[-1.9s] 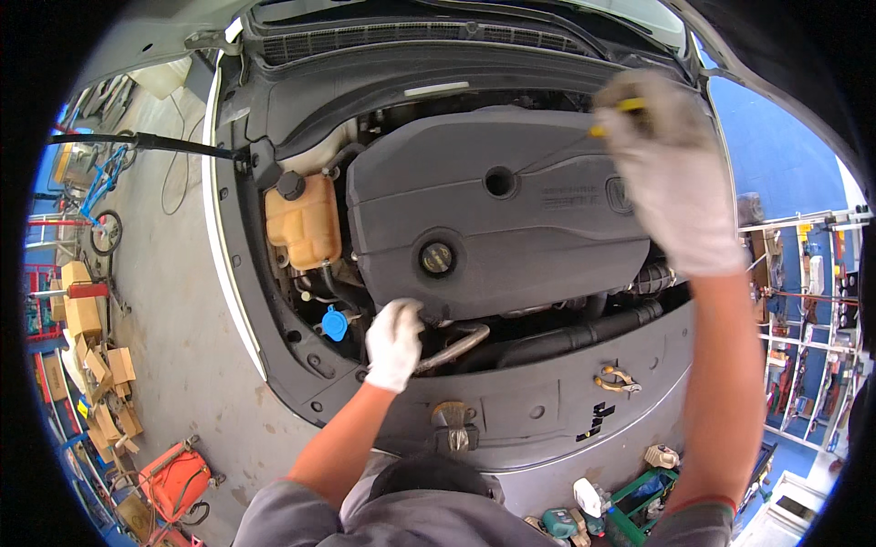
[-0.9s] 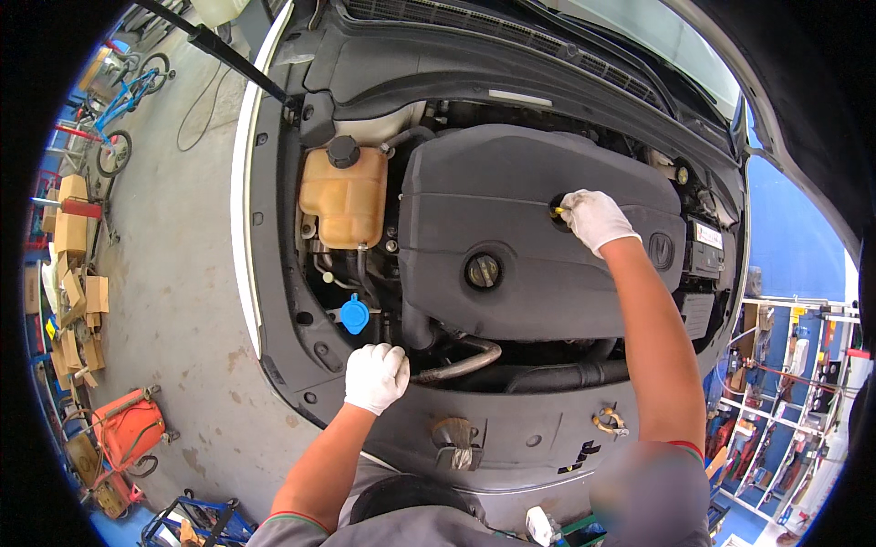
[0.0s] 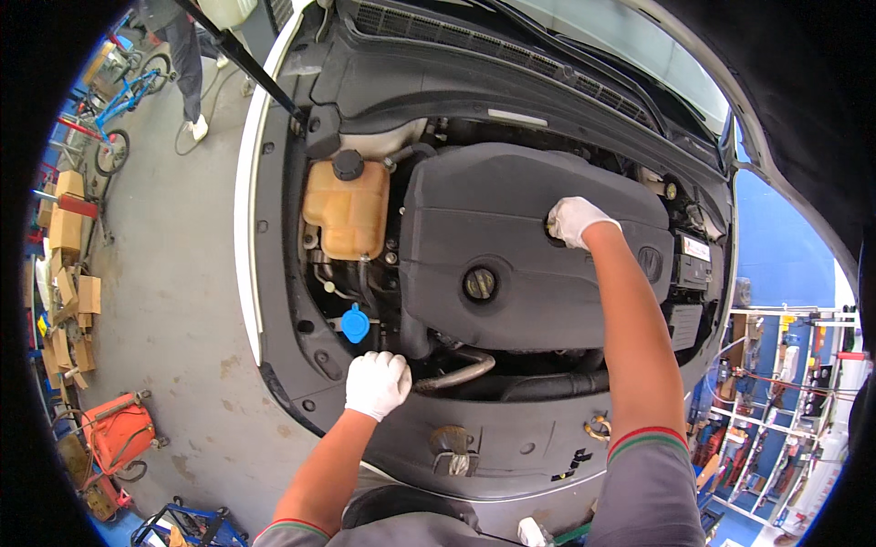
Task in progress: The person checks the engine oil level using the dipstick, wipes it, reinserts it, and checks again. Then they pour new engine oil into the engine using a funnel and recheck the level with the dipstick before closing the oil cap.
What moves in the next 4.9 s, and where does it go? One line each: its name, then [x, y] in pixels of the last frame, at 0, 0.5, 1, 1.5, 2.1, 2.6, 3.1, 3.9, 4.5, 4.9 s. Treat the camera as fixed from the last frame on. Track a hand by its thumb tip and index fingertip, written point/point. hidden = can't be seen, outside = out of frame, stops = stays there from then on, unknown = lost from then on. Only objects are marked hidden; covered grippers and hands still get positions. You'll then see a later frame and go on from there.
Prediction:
yellow-handled oil dipstick: [552, 222] [556, 225] hidden hidden hidden [648, 228] [816, 337] outside outside outside
left hand: [406, 368]/[399, 366] [405, 369]/[400, 367] [404, 368]/[398, 369] [402, 367]/[396, 368] [404, 367]/[399, 365] [409, 367]/[404, 362] [418, 357]/[416, 350] outside outside outside
right hand: [558, 231]/[558, 231] [562, 234]/[566, 232] [558, 229]/[557, 231] [552, 230]/[550, 229] [557, 228]/[559, 229] [658, 223]/[670, 221] unknown

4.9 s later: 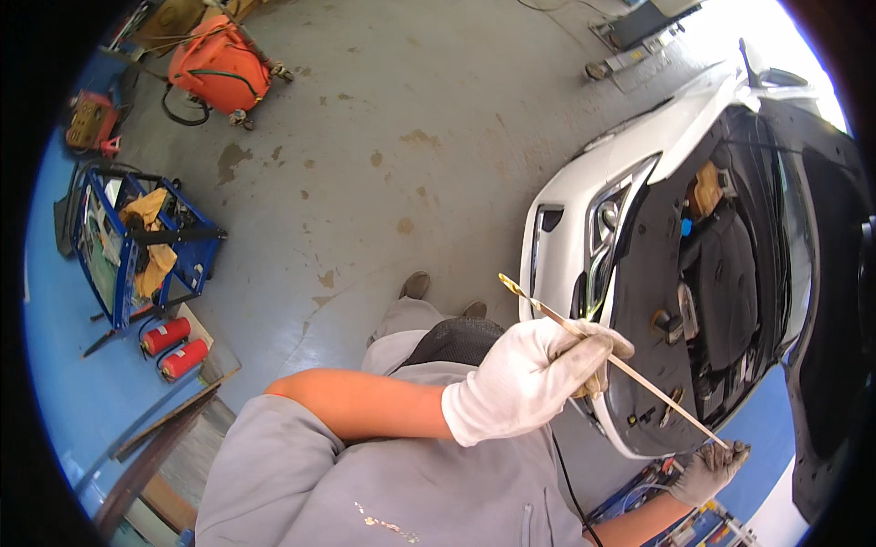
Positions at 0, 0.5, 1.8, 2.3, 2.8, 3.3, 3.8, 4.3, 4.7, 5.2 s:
yellow-handled oil dipstick: [632, 373] [601, 377] [639, 433] [667, 416] [724, 374] [745, 342] [756, 336] [761, 334] [796, 318] [756, 297]
small oil-stained rag: [591, 379] [576, 373] [665, 433] [717, 406] [743, 346] [732, 310] [727, 305] [728, 304] [726, 304] hidden
left hand: [601, 337]/[624, 352] [585, 343]/[601, 352] [675, 418]/[675, 422] [728, 393]/[717, 404] [754, 340]/[746, 350] [741, 300]/[738, 311] [733, 293]/[732, 306] [736, 290]/[733, 301] [732, 295]/[728, 300] [721, 272]/[723, 271]
right hand: [736, 448]/[740, 437] [709, 458]/[703, 458] [672, 496]/[668, 498] [620, 501]/[622, 498] [656, 489]/[662, 478] [742, 451]/[734, 443] [778, 418]/[771, 416] [786, 393]/[777, 393] [799, 339]/[799, 334] [750, 287]/[747, 288]

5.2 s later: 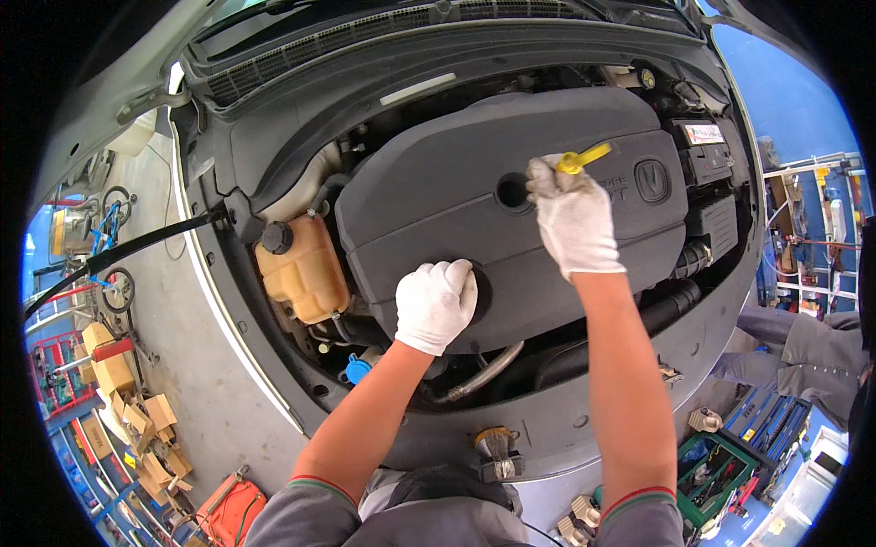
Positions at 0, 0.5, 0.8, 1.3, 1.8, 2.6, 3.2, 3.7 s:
yellow-handled oil dipstick: [571, 163] [514, 193] stops
worn cleaning brush: [498, 451] [498, 451] [498, 451] [498, 451] [498, 451] [498, 451] [500, 445] [489, 486]
yellow-handled pliers: [669, 373] [669, 373] [669, 373] [669, 373] [669, 373] [669, 373] [669, 373] [644, 357]
left hand: [469, 273]/[465, 268] [470, 274]/[465, 272] [470, 273]/[465, 274] [469, 274]/[465, 274] [484, 309]/[486, 302] [374, 439]/[377, 430] [493, 462]/[495, 431] [494, 501]/[477, 483]
right hand: [536, 176]/[539, 174] [555, 208]/[554, 186] [523, 190]/[527, 185] [518, 189]/[521, 193] [644, 226]/[655, 212] [533, 453]/[554, 424] [578, 456]/[601, 431] [659, 366]/[660, 355]

